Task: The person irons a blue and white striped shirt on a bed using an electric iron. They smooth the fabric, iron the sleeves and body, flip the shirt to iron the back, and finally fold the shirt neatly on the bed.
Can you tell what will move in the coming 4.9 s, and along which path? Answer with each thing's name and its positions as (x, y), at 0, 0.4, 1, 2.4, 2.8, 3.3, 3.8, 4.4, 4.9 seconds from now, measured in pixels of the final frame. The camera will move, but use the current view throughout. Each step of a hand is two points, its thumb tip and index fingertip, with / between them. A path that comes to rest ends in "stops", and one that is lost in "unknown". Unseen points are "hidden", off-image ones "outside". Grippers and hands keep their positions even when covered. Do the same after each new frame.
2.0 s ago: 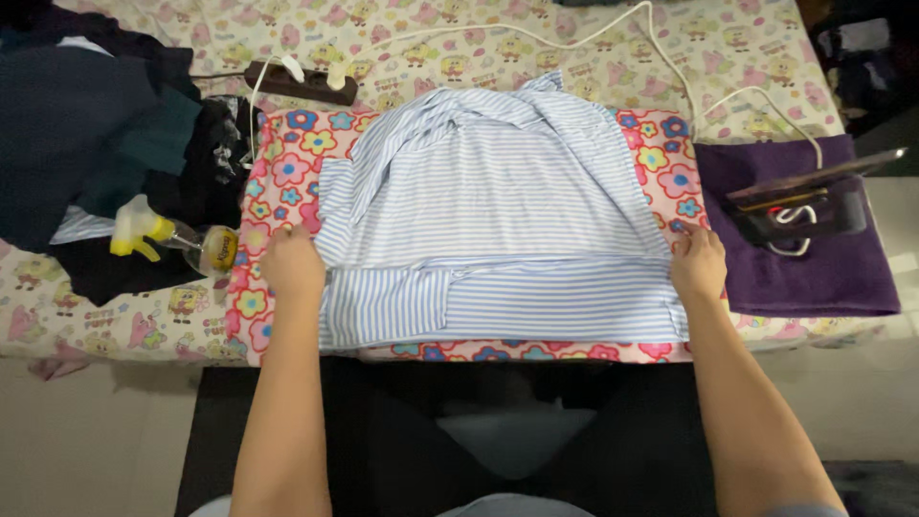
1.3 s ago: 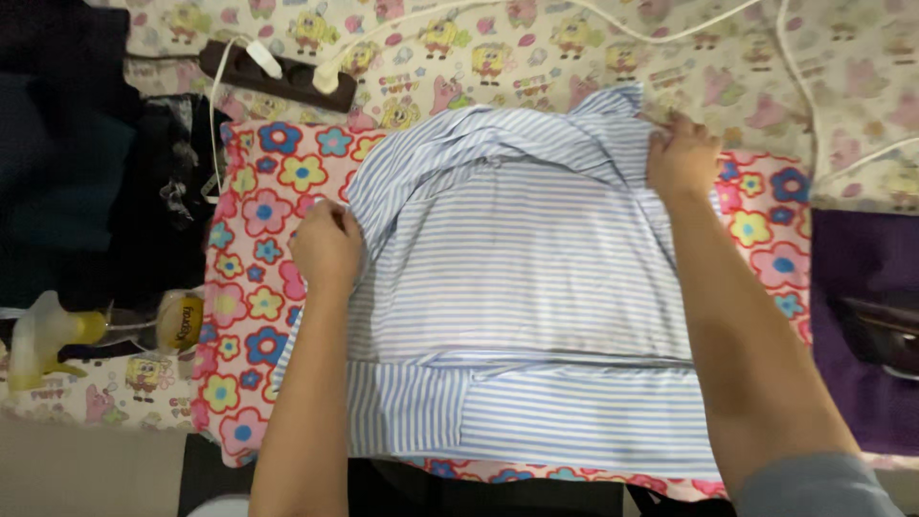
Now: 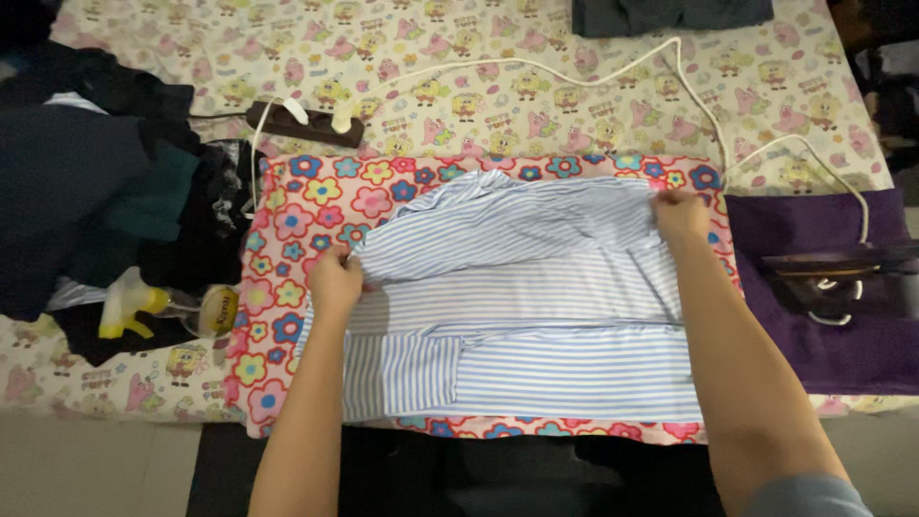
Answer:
left hand: (357, 257)/(352, 254) (335, 263)/(333, 258) (538, 239)/(549, 232) (528, 225)/(542, 197) (452, 223)/(451, 189) (444, 206)/(446, 200) (407, 122)/(403, 61) (395, 238)/(398, 234) (365, 216)/(361, 208)
right hand: (656, 198)/(659, 197) (694, 194)/(706, 188) (678, 326)/(706, 303) (685, 243)/(689, 246) (683, 190)/(683, 186) (661, 217)/(675, 210) (661, 220)/(679, 212) (667, 226)/(689, 219) (674, 233)/(695, 221)

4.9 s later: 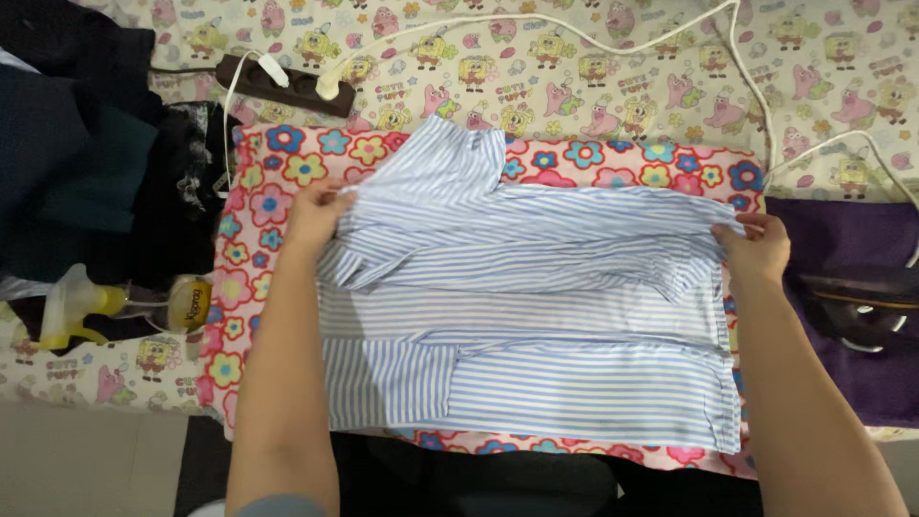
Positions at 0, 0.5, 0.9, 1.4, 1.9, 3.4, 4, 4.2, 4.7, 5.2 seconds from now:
blue and white striped shirt: (524, 304) (524, 301) (508, 304) (517, 305) (520, 313) (518, 305) (521, 289) (521, 284) (530, 292) (530, 285)
left hand: (353, 199)/(348, 189) (324, 196)/(321, 185) (326, 245)/(319, 247) (322, 238)/(317, 238) (309, 292)/(313, 279) (379, 310)/(371, 281) (507, 189)/(523, 173) (515, 168)/(526, 153) (461, 155)/(457, 157) (610, 325)/(621, 280)
right hand: (712, 232)/(739, 219) (738, 207)/(750, 186) (605, 244)/(608, 229) (646, 262)/(649, 246) (694, 298)/(689, 284) (750, 357)/(745, 353) (718, 186)/(731, 170) (711, 173)/(719, 160) (734, 168)/(741, 159) (731, 216)/(747, 194)

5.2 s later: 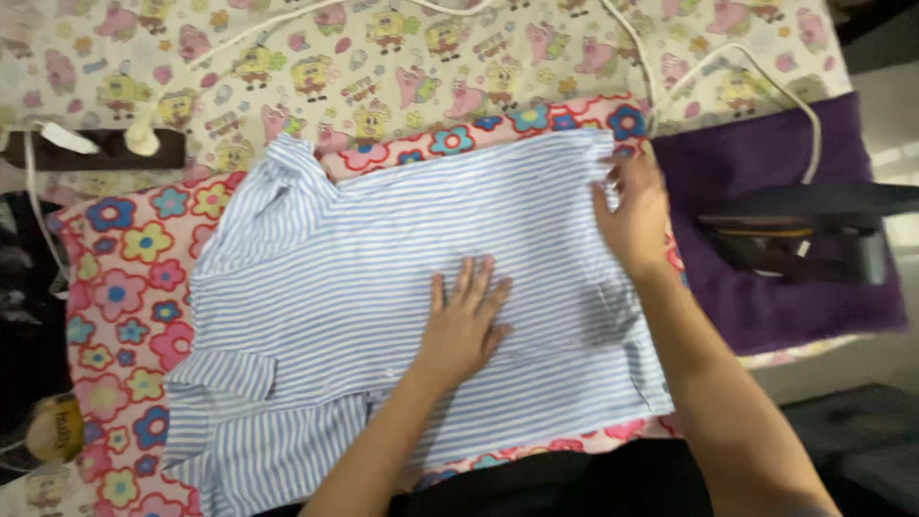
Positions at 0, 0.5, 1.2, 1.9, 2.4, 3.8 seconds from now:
blue and white striped shirt: (416, 309) (404, 319) (424, 337) (428, 350) (428, 334) (405, 337)
left hand: (506, 329)/(506, 280) (522, 343)/(510, 292) (291, 406)/(299, 381) (243, 383)/(229, 377) (251, 345)/(216, 333) (221, 332)/(209, 307)
right hand: (597, 190)/(604, 166) (583, 322)/(592, 274) (407, 395)/(389, 376) (394, 415)/(374, 399) (289, 416)/(300, 389) (294, 374)/(281, 367)

